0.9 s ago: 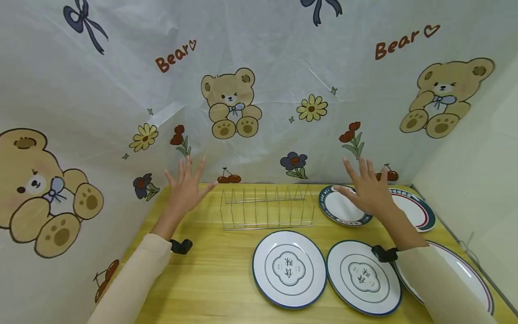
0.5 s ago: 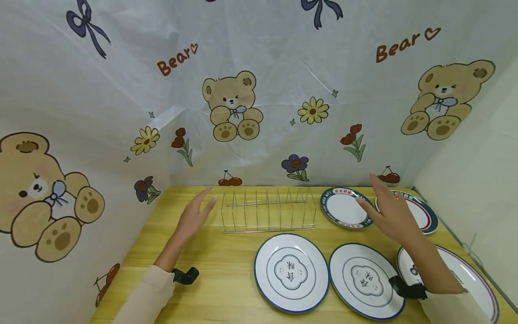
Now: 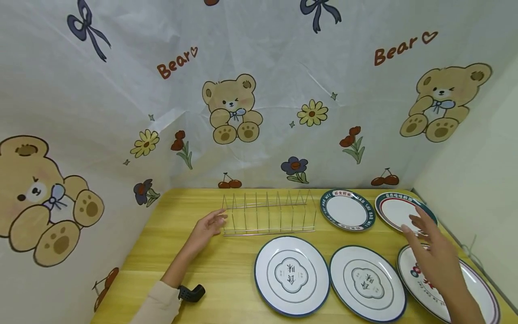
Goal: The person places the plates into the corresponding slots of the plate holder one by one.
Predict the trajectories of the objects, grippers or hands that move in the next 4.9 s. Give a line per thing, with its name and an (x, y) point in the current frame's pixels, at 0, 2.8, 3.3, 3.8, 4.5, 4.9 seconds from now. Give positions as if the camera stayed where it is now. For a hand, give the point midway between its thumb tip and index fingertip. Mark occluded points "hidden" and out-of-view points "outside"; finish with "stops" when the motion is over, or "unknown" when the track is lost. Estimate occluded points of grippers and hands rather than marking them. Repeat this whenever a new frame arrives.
large white plate with red characters: (447, 285) hidden hidden hidden (390, 222) (342, 207)
left hand: (227, 215) (229, 227) stops

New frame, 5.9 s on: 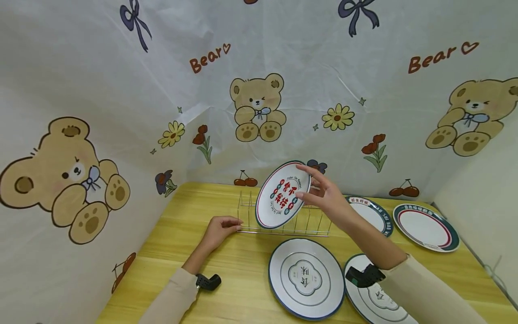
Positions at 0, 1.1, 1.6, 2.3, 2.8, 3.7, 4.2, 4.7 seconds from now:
large white plate with red characters: (283, 194) (259, 194) (257, 200) stops
right hand: (301, 181) (261, 180) (256, 189) (269, 188) (329, 187) (433, 195) (469, 218) unknown

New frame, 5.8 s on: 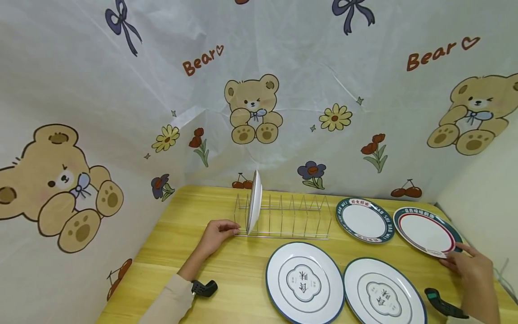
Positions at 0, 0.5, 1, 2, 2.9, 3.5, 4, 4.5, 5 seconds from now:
green-rimmed plate with red ring: (427, 232) (432, 234) (436, 235) (444, 215) (415, 199) (369, 199) (319, 204) (288, 198) (272, 201)

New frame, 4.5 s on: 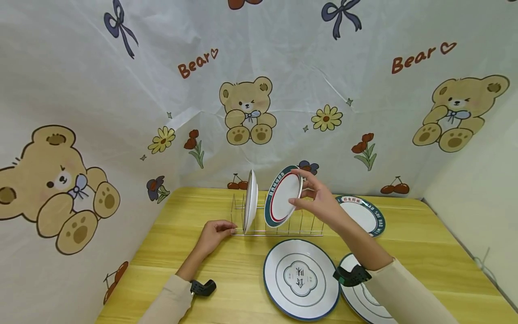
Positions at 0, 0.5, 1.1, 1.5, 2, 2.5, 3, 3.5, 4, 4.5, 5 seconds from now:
green-rimmed plate with red ring: (283, 196) (268, 199) (262, 206) stops
blue-rimmed white plate with black emblem: (369, 295) (369, 295) (369, 295) (369, 295) (369, 295) (369, 295) (369, 295) (383, 296) (391, 295) (387, 281) (394, 272)
right hand: (294, 187) (275, 186) (266, 191) (271, 190) (319, 205) (385, 226) (416, 264) (407, 280) (407, 275) (401, 267) (408, 250)

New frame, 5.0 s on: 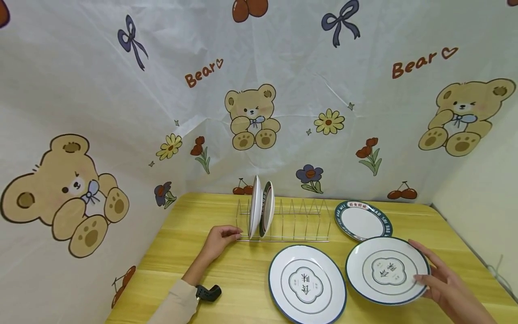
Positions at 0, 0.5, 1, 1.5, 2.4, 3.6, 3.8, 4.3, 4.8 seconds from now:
blue-rimmed white plate with black emblem: (388, 271) (374, 254) (361, 237) (340, 219) (309, 203) (284, 200) (283, 200) (281, 201) (279, 203)
right hand: (415, 256) (405, 239) (390, 222) (365, 204) (327, 187) (292, 181) (292, 180) (287, 179) (284, 181)

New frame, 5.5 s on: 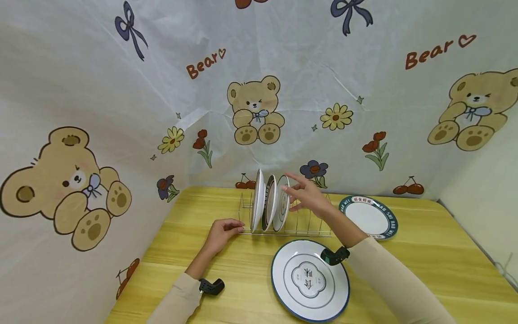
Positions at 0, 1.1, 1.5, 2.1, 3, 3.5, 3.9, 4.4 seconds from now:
right hand: (287, 182) (346, 191) (369, 187) (404, 194) (407, 214) (401, 220) (399, 221) (391, 219)

